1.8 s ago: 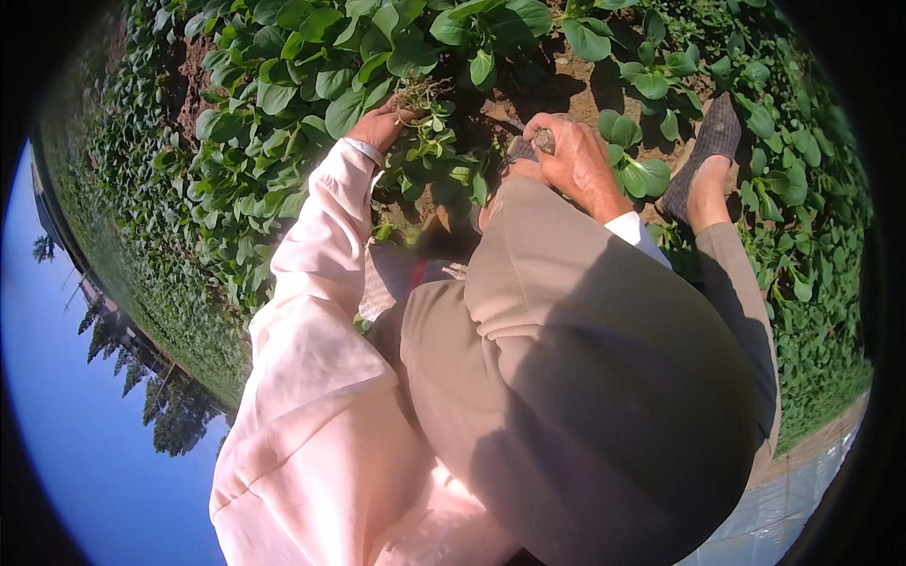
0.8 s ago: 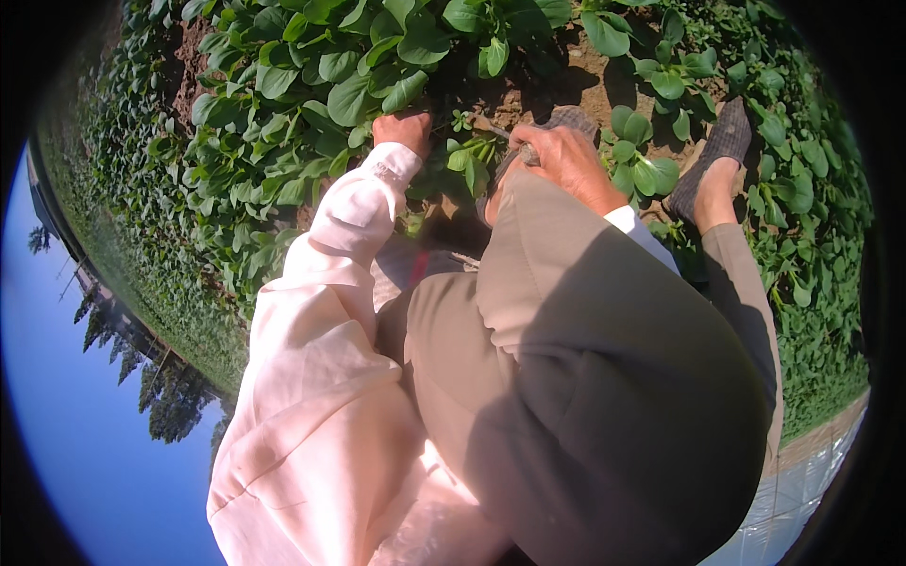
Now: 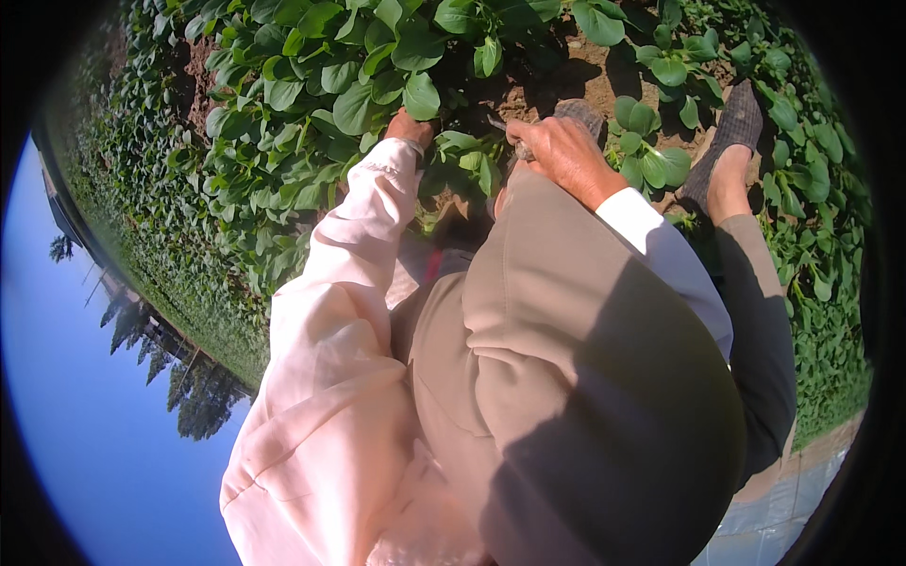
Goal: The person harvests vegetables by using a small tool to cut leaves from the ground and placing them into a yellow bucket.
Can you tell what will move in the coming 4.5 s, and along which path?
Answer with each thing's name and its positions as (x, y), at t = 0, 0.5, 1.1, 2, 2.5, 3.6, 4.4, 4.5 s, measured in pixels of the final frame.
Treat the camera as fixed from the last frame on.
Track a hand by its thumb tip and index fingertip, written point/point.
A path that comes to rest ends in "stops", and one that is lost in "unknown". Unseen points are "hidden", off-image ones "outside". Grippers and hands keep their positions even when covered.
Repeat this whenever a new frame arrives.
small metal weeding knife: (504, 129) (508, 122) (515, 128) (524, 103) (495, 104) (496, 111) (507, 151) (507, 151)
bunch of leafy weeds with roots: (439, 125) (439, 128) (440, 138) (455, 108) (412, 102) (425, 159) (400, 148) (422, 162)
left hand: (434, 115)/(433, 106) (439, 125)/(438, 110) (437, 139)/(438, 130) (430, 118)/(436, 93) (399, 108)/(391, 83) (399, 167)/(406, 138) (394, 160)/(397, 135) (402, 168)/(406, 141)
right hand: (527, 159)/(518, 138) (533, 150)/(521, 130) (535, 149)/(532, 133) (547, 122)/(538, 111) (518, 126)/(504, 111) (516, 119)/(508, 111) (537, 165)/(524, 153) (537, 167)/(524, 155)

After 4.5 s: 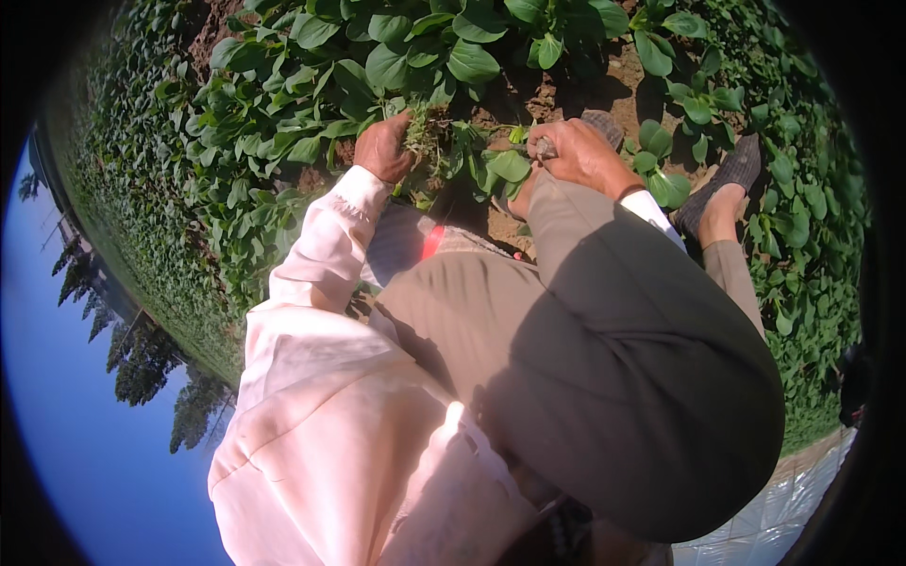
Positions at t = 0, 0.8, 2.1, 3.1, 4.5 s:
small metal weeding knife: (521, 141) (521, 110) (527, 48) (537, 70) (532, 96)
bunch of leafy weeds with roots: (428, 139) (456, 124) (388, 106) (447, 44) outside
left hand: (406, 142)/(415, 115) (450, 131)/(440, 121) (380, 108)/(383, 90) (432, 40)/(425, 49) outside
right hand: (549, 162)/(537, 148) (543, 123)/(536, 113) (551, 65)/(549, 58) (562, 95)/(553, 80) (553, 115)/(546, 104)

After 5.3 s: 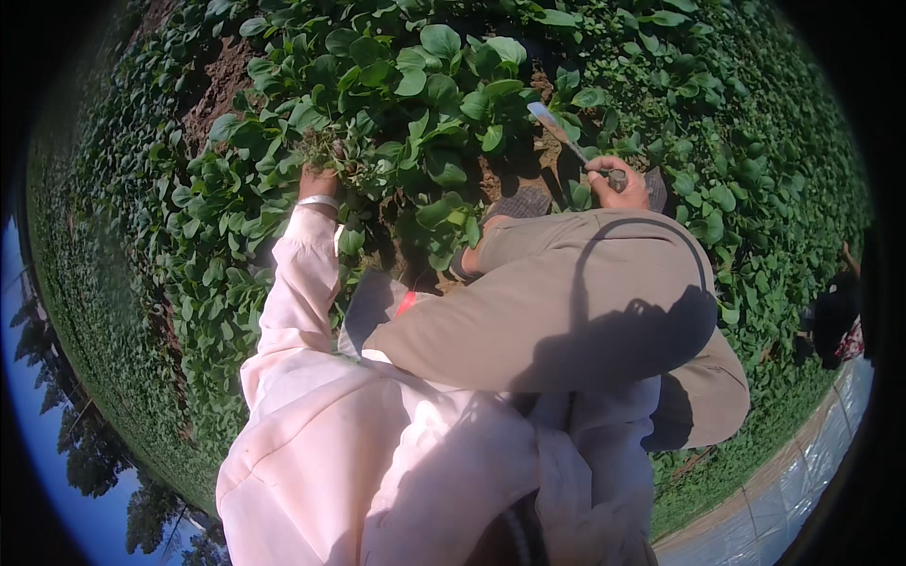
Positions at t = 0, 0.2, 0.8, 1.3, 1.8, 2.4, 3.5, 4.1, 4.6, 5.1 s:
small metal weeding knife: (575, 149) (652, 153) (770, 433) (638, 432) (591, 435) (635, 418) (704, 295) (707, 268) (695, 269) (695, 254)
bunch of leafy weeds with roots: (337, 153) (345, 123) (501, 11) (853, 393) (588, 521) (588, 521) (588, 521) hidden hidden hidden
left hand: (331, 171)/(330, 164) (341, 124)/(338, 118) (492, 29)/(488, 15) unknown
right hand: (589, 174)/(587, 170) (650, 186)/(649, 180) (734, 449)/(738, 444) (618, 440)/(620, 438) (580, 435)/(581, 436) (595, 439)/(598, 437) (697, 314)/(697, 310) (702, 278)/(702, 277) (684, 278)/(695, 276) (687, 259)/(693, 261)

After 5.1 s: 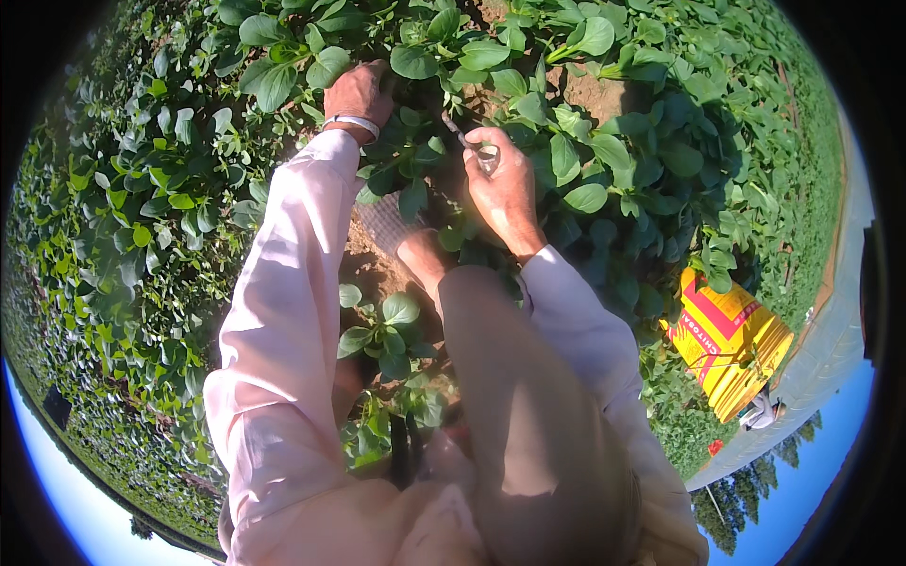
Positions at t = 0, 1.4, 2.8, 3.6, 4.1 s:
small metal weeding knife: (462, 137) (443, 144) (435, 134) (464, 98) (460, 73)
small bunch of long-stemmed weeds: (385, 74) (306, 100) (382, 76) (356, 77) (390, 20)
left hand: (395, 81)/(384, 69) (293, 106)/(307, 100) (365, 112)/(376, 86) (366, 102)/(349, 92) (404, 39)/(403, 29)
right hand: (467, 156)/(474, 143) (431, 152)/(431, 136) (426, 145)/(430, 128) (481, 123)/(480, 120) (448, 79)/(449, 72)

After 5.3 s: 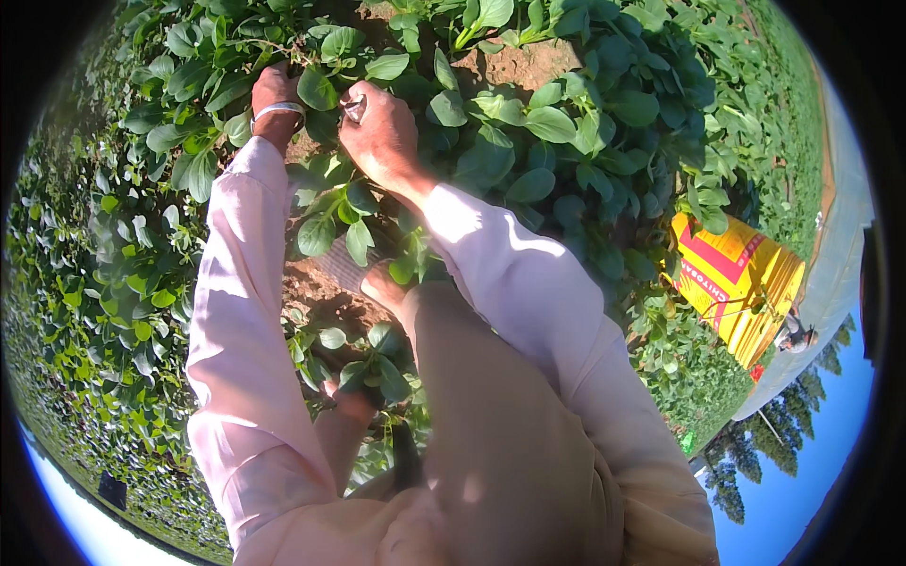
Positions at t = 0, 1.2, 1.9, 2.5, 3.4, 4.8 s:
small metal weeding knife: (350, 105) (361, 121) (356, 90) (494, 105) (767, 322) (846, 285)
small bunch of long-stemmed weeds: (290, 57) (282, 72) (284, 66) (282, 107) (720, 310) (810, 317)
left hand: (310, 71)/(294, 71) (286, 90)/(284, 84) (286, 74)/(287, 82) (294, 131)/(296, 113) (697, 316)/(725, 275) unknown
right hand: (346, 119)/(348, 110) (364, 138)/(366, 126) (348, 98)/(347, 87) (511, 145)/(510, 140) (743, 370)/(732, 340) (823, 316)/(828, 304)

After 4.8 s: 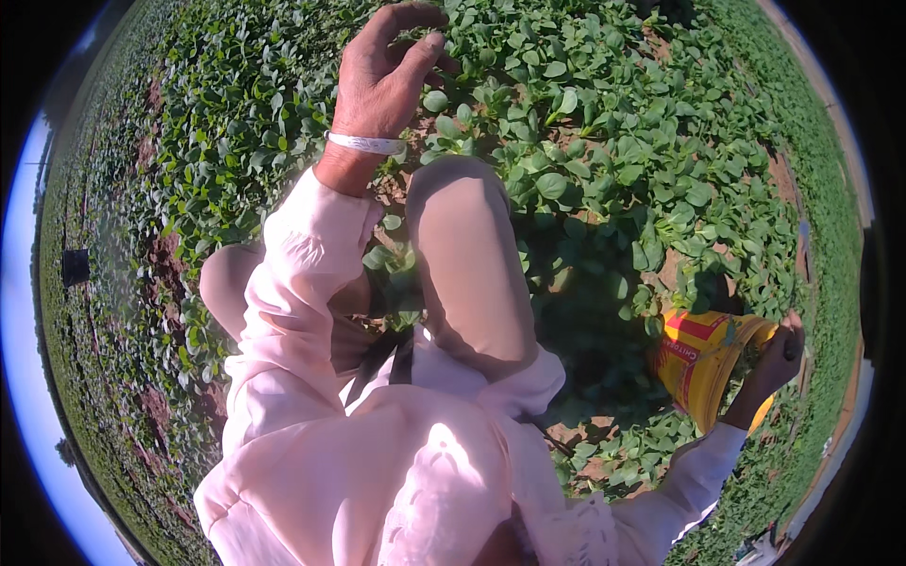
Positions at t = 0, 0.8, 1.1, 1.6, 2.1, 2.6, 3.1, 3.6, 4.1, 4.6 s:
small metal weeding knife: (803, 283) (467, 139) (476, 181) (466, 163) (422, 162) (412, 149) (425, 148) (419, 161) (419, 153) (407, 160)
small bunch of long-stemmed weeds: (776, 340) (739, 316) (739, 316) hidden hidden hidden hidden hidden hidden hidden
thin green weed sprig: hidden hidden (578, 153) (464, 96) (399, 122) (374, 136) (389, 126) (380, 151) (354, 139) (377, 147)
left hand: (441, 47)/(445, 25) (427, 131)/(429, 127) (564, 172)/(575, 163) (451, 99)/(458, 102) (394, 138)/(396, 132) (368, 153)/(370, 141) (387, 135)/(383, 129) (381, 163)/(376, 156) (368, 148)/(365, 147) (372, 164)/(366, 152)
right hand: (787, 325)/(791, 315) (480, 160)/(477, 153) (491, 209)/(494, 205) (474, 175)/(473, 171) (425, 169)/(423, 159) (420, 157)/(416, 152) (440, 163)/(437, 154) (435, 176)/(431, 168) (429, 166)/(426, 157) (414, 168)/(409, 161)

